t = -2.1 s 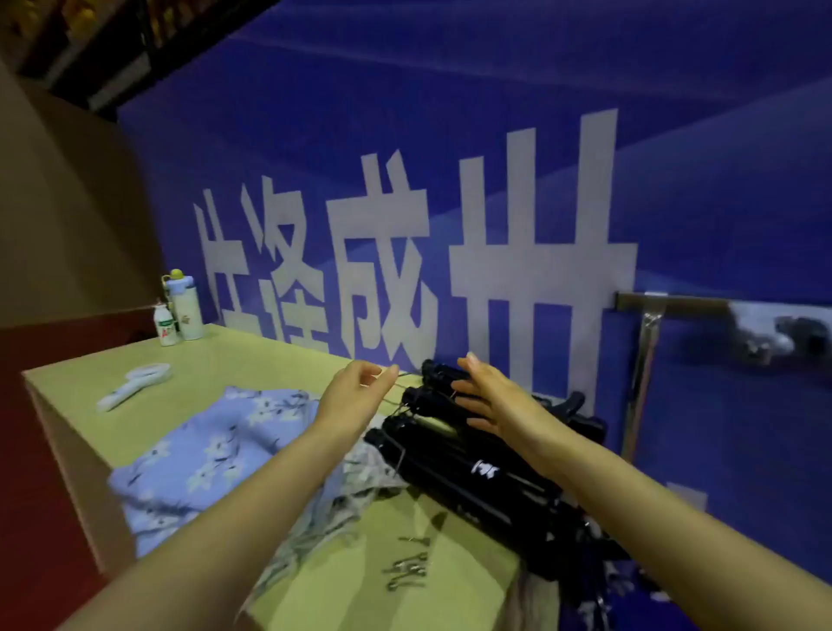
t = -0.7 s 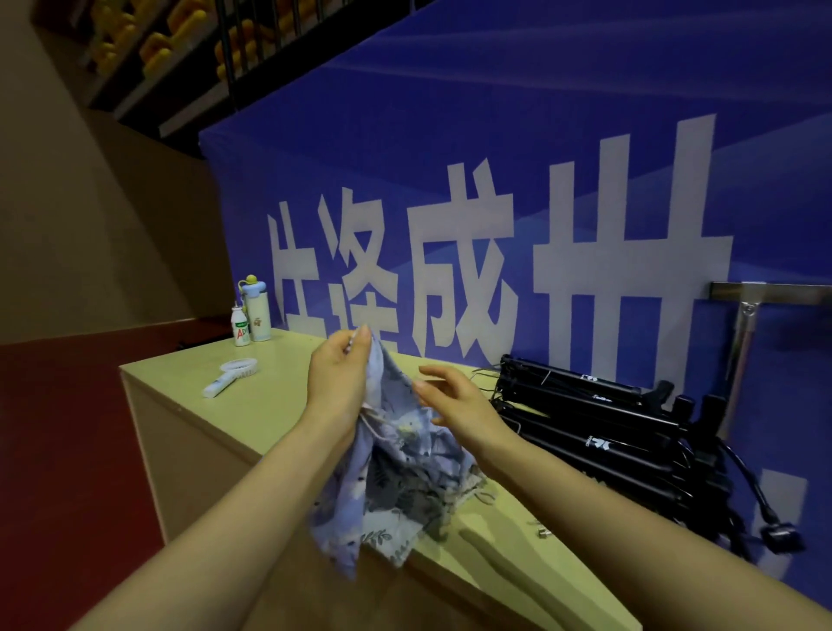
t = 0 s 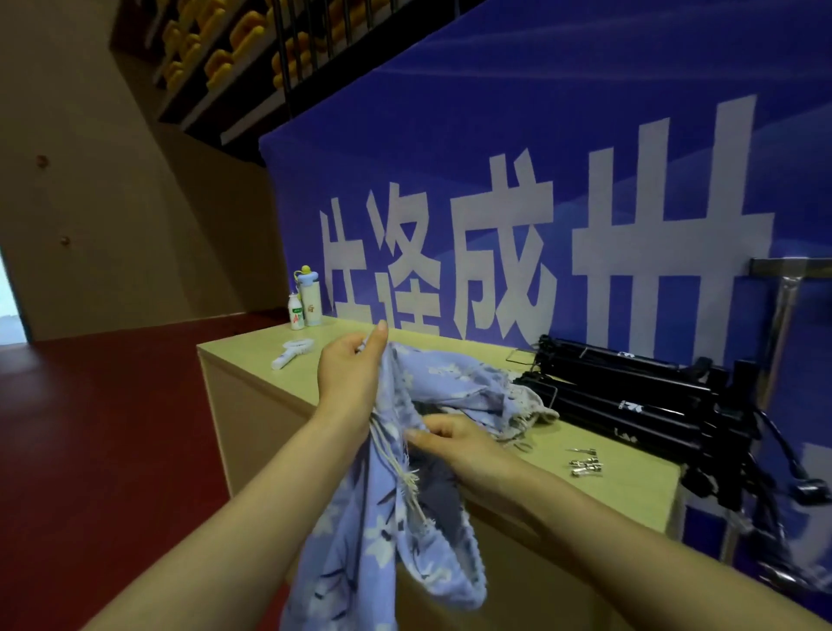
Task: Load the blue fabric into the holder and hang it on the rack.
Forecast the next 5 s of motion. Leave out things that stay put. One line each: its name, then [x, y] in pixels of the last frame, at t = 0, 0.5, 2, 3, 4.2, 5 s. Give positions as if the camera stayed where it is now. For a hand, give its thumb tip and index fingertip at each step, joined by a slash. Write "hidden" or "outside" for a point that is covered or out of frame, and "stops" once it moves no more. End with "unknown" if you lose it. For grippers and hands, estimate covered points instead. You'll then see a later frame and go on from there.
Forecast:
blue floral drawstring bag: [377, 520] [500, 529] [439, 560] [473, 510] [403, 534] [389, 536]
black hand air pump: [624, 427] [624, 427] [624, 427] [618, 413] [548, 419] [512, 399]
small metal inflation needle: hidden [580, 451] [437, 463] hidden hidden hidden
left hand: [382, 318]/[359, 358] [483, 378]/[460, 408] [433, 391]/[414, 418] [472, 384]/[454, 401] [384, 369]/[378, 395] [407, 385]/[398, 406]
right hand: [389, 429]/[418, 458] [580, 441]/[572, 440] [439, 458]/[440, 465] [597, 428]/[615, 422] [551, 451]/[542, 406] [522, 395]/[507, 386]

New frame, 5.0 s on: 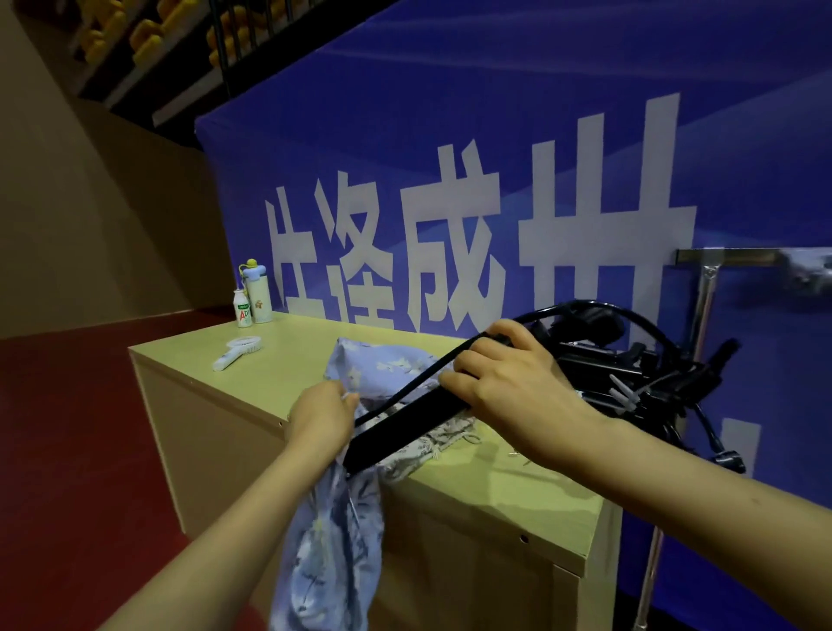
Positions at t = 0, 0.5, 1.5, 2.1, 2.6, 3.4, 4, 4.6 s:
blue floral drawstring bag: [331, 546] [362, 550] [393, 572] [431, 520] [407, 523] [541, 544] [829, 550] outside
black hand air pump: [455, 397] [454, 400] [394, 384] [393, 392] [408, 399] [594, 395] outside outside
left hand: [352, 385]/[343, 408] [411, 389]/[397, 407] [409, 386]/[394, 378] [375, 391]/[378, 386] [372, 388]/[398, 383] [502, 400]/[464, 403] [807, 288]/outside outside
right hand: [466, 392]/[451, 384] [466, 431]/[453, 429] [410, 495]/[437, 481] [434, 361]/[424, 373] [423, 352]/[410, 372] [548, 355]/[556, 372] outside outside

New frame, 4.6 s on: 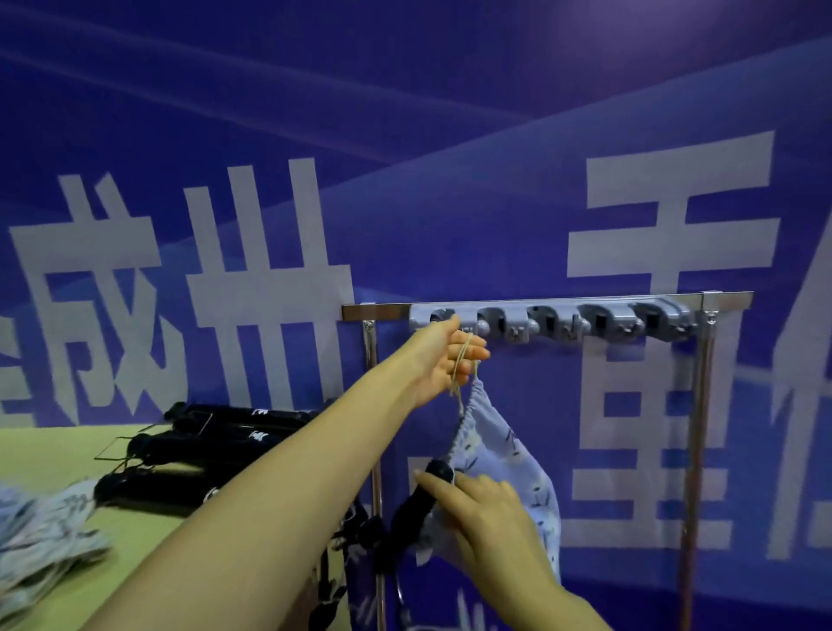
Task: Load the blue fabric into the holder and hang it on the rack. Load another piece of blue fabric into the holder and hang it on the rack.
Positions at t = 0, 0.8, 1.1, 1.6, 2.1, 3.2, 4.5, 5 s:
blue floral drawstring bag: [507, 468] [437, 458] [434, 463] [445, 475] [414, 499] stops
blue floral drawstring bag: [10, 510] [10, 510] [10, 510] [10, 510] [10, 510] outside outside outside
black hand air pump: [416, 514] [422, 499] [392, 484] [388, 495] [364, 507] stops
left hand: [455, 318]/[484, 348] [420, 333]/[431, 344] [413, 325]/[421, 338] [405, 358]/[412, 363] [327, 379]/[337, 390] outside outside outside
right hand: [439, 548]/[416, 475] [431, 343]/[424, 358] [427, 337]/[423, 350] [425, 345]/[427, 356] [328, 377]/[339, 392] outside outside [104, 625]/[114, 607]

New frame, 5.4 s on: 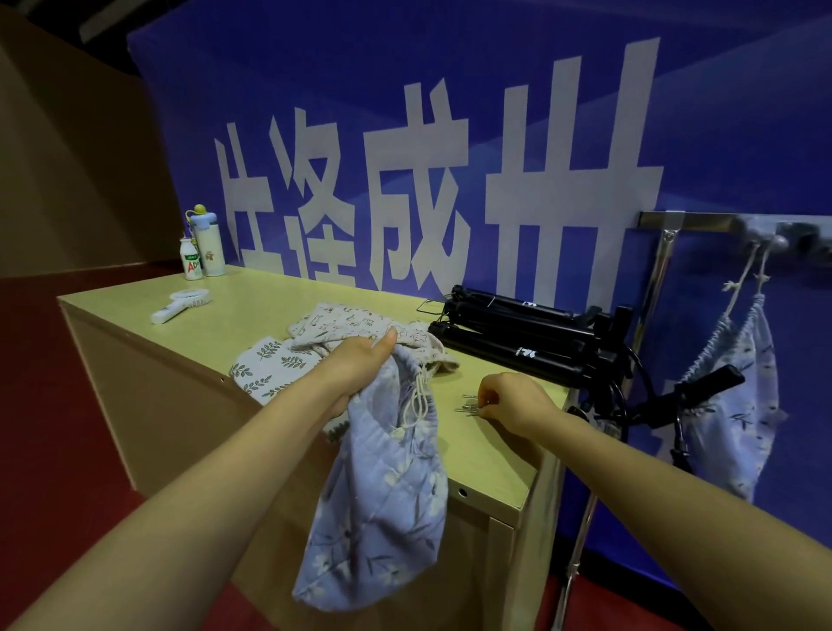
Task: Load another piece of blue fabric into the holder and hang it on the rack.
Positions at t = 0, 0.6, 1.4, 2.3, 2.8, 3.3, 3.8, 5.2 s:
blue floral drawstring bag: [380, 488] [382, 485] [384, 492] [386, 471] [387, 461] [382, 463] [338, 468] [333, 498]
black hand air pump: [524, 356] [524, 356] [524, 356] [525, 353] [520, 360] [502, 346] [447, 326] [331, 359]
small metal inflation needle: [471, 409] [475, 406] [384, 404] hidden hidden hidden hidden hidden
left hand: [394, 327]/[388, 353] [393, 329]/[386, 357] [373, 325]/[374, 353] [391, 326]/[394, 351] [398, 335]/[399, 360] [374, 319]/[372, 342] [284, 328]/[289, 351] [307, 279]/[325, 303]
right hand: [478, 405]/[481, 400] [483, 402]/[485, 400] [396, 393]/[387, 392] [505, 349]/[512, 342] [499, 367]/[513, 351] [477, 348]/[486, 342] [444, 345]/[435, 305] [335, 456]/[319, 456]

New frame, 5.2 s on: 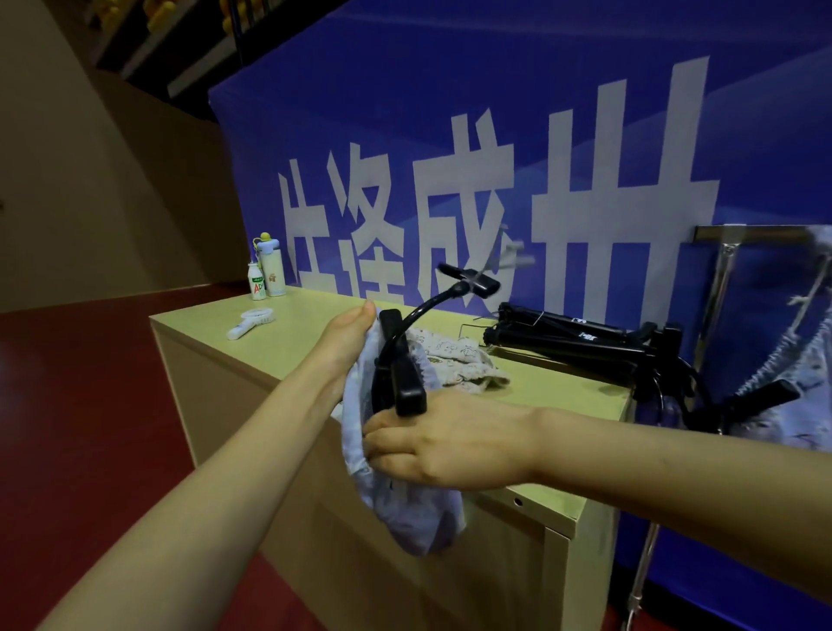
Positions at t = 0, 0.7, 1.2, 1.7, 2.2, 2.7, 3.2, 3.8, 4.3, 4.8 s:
blue floral drawstring bag: [403, 494] [423, 487] [484, 483] [681, 541] outside outside outside outside outside outside
black hand air pump: [400, 371] [415, 387] [431, 391] [542, 407] [775, 467] [784, 495] [831, 473] [818, 425] [810, 433] [817, 411]
left hand: [373, 300]/[389, 321] [404, 288]/[425, 315] [440, 287]/[462, 321] [619, 326]/[619, 349] outside outside outside outside outside [814, 319]/outside
right hand: [405, 457]/[390, 456] [428, 363]/[431, 346] [459, 337]/[462, 317] [643, 296]/[667, 331] outside outside outside outside outside outside

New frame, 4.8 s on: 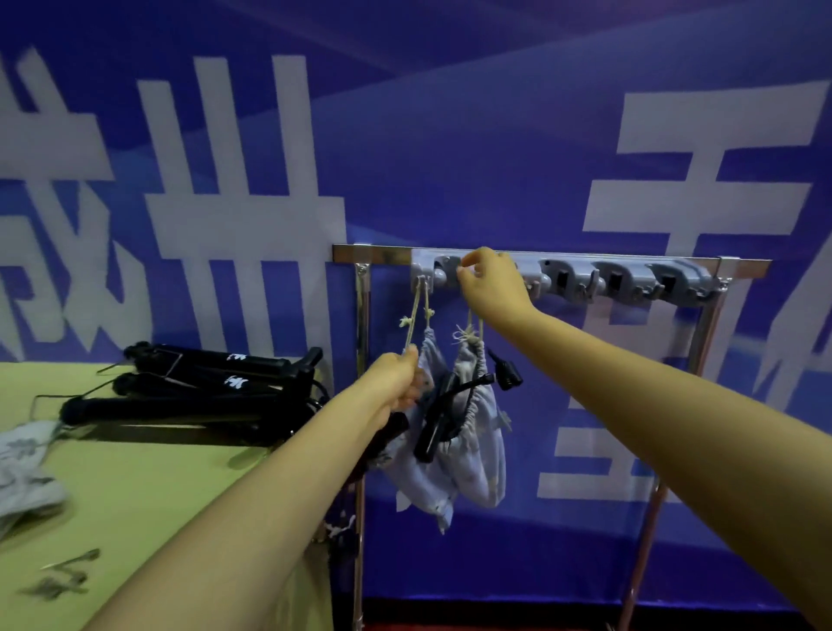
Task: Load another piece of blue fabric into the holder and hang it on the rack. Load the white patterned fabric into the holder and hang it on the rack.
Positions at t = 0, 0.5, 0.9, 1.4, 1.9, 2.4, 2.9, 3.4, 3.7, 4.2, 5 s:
blue floral drawstring bag: [474, 429] [440, 450] stops
black hand air pump: [439, 416] [452, 404] stops
small metal inflation needle: hidden hidden hidden [82, 555] [94, 523] [110, 502] outside outside outside hidden hidden
left hand: [412, 344]/[423, 370] [125, 386]/[147, 422] outside outside outside outside outside unknown
right hand: [463, 266]/[466, 269] [123, 372]/[149, 366] [55, 530]/[63, 507] [93, 542]/[97, 533] [107, 512]/[113, 511] [123, 499]/[120, 498] outside unknown

